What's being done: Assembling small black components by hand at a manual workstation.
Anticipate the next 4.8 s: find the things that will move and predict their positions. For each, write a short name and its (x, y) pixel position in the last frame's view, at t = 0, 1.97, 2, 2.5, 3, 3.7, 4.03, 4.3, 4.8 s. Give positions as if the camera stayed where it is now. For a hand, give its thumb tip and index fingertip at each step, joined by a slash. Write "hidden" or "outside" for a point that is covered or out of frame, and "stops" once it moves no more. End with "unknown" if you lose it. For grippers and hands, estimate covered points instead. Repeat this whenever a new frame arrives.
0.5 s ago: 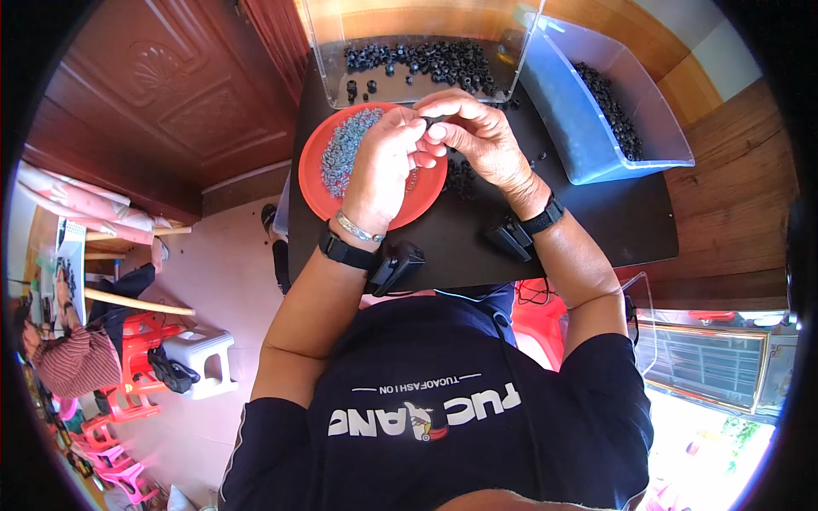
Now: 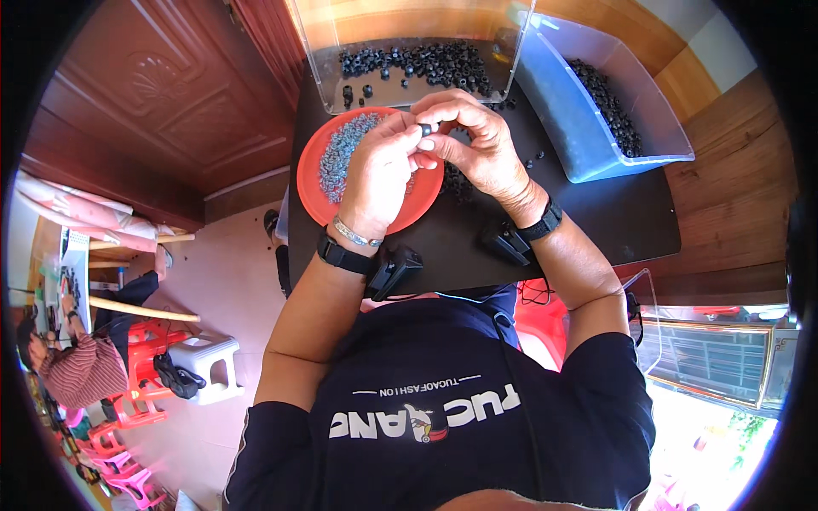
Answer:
small black cylindrical housing: (427, 129) (315, 184) (316, 188) (342, 200) (358, 190) (382, 191) (379, 195) (376, 189) (361, 188)
tiny metal spring: hidden hidden hidden (391, 158) (388, 162) (372, 184) (371, 182) (378, 169) (362, 176)
left hand: (411, 125)/(430, 126) (301, 183)/(322, 182) (303, 190)/(324, 189) (327, 204)/(350, 201) (343, 195)/(367, 192) (367, 189)/(386, 188) (364, 194)/(385, 190) stops
right hand: (426, 145)/(420, 121) (412, 189)/(405, 184) (411, 188)/(405, 183) (400, 154)/(394, 154) (407, 148)/(393, 146) (388, 181)/(376, 174) (383, 180)/(375, 173) (389, 173)/(384, 166) (384, 191)/(372, 182)

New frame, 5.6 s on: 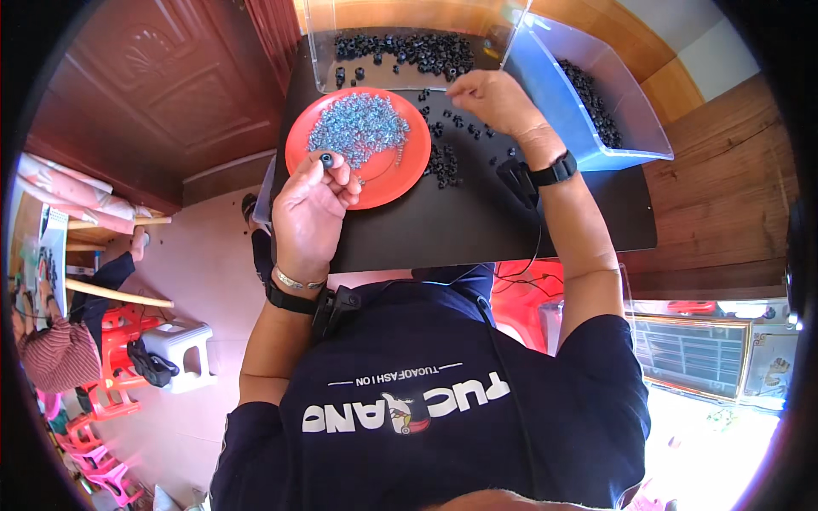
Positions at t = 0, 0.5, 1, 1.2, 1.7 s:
small black cylindrical housing: (326, 160) (334, 167) (374, 161) (390, 158) (398, 152)
tiny metal spring: (326, 160) (334, 167) (374, 161) (390, 158) (398, 152)
small black plastic plunger: hidden (435, 123) (427, 120) (421, 127) (408, 141)
left hand: (312, 163)/(333, 164) (320, 170)/(340, 171) (358, 162)/(380, 164) (374, 158)/(397, 161) (383, 153)/(403, 158)
right hand: (457, 96)/(454, 90) (444, 123)/(439, 114) (438, 115)/(423, 113) (433, 121)/(417, 121) (420, 139)/(410, 139)

